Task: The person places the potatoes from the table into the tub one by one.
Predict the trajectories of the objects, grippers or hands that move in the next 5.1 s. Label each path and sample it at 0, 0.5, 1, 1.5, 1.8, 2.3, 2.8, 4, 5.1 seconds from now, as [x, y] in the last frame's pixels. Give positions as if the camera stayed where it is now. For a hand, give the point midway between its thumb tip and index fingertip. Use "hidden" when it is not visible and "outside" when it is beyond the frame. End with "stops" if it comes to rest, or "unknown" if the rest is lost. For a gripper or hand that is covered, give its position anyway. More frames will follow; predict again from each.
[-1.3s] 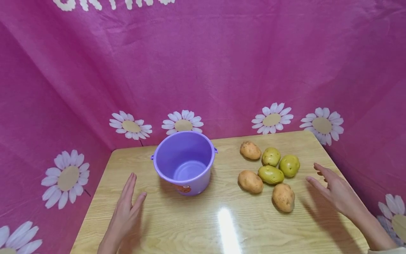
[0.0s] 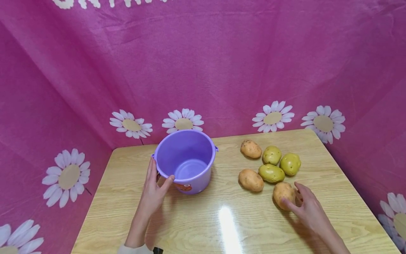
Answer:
brown potato: [284, 195] [284, 195] [283, 196] [284, 195] [285, 194] [289, 184] [293, 166] [269, 156] [213, 149]
right hand: [287, 188] [283, 190] [282, 190] [283, 190] [284, 189] [287, 180] [291, 162] [268, 152] [215, 147]

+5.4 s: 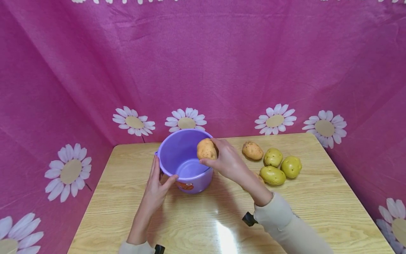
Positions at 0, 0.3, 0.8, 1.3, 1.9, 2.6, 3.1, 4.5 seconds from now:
brown potato: [207, 150] [196, 152] [181, 158] [179, 159] [191, 162] stops
right hand: [208, 148] [198, 150] [184, 156] [182, 157] [181, 159] [188, 154] [212, 146] [286, 147]

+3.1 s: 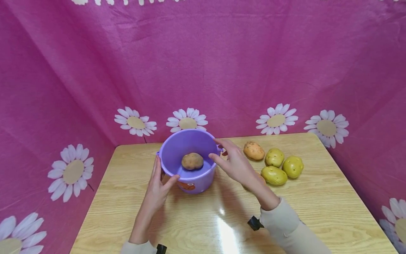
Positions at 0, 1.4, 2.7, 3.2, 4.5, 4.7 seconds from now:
right hand: [213, 146] [287, 147] [301, 161] [298, 167] [292, 165] [291, 166]

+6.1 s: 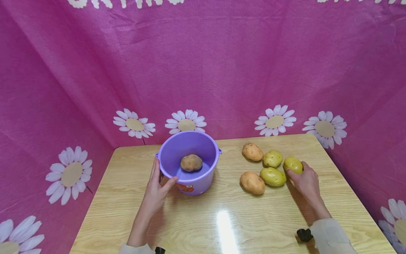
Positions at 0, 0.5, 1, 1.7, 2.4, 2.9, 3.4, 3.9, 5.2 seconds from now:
round yellow-green potato: [293, 167] [297, 162] [304, 154] [310, 145] [305, 144] [289, 142] [273, 139] [253, 138] [198, 151]
right hand: [292, 165] [297, 161] [302, 154] [308, 144] [304, 144] [288, 141] [273, 138] [253, 138] [202, 150]

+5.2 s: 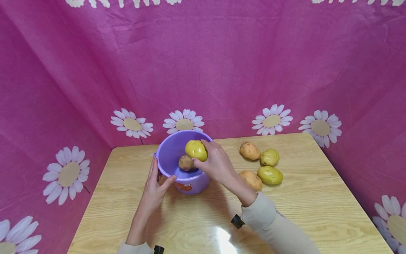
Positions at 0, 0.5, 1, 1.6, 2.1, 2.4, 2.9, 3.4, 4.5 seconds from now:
round yellow-green potato: [196, 150] [182, 159] [178, 166] [189, 169] [197, 171] stops
right hand: [200, 149] [187, 157] [183, 160] [185, 161] [199, 153] [215, 148] [238, 145] [257, 145] [271, 154]

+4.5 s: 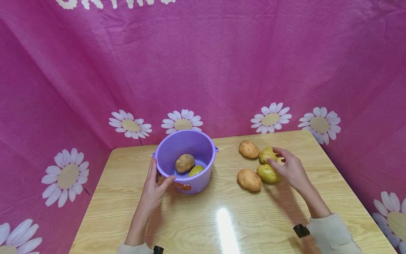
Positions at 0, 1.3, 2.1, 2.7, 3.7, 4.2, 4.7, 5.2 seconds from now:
oblong yellow-green potato: [268, 174] [268, 173] [268, 173] [268, 173] [270, 170] [274, 159] [279, 148] [283, 138]
right hand: [270, 153] [269, 168] [269, 170] [268, 170] [270, 167] [274, 157] [280, 146] [283, 138]

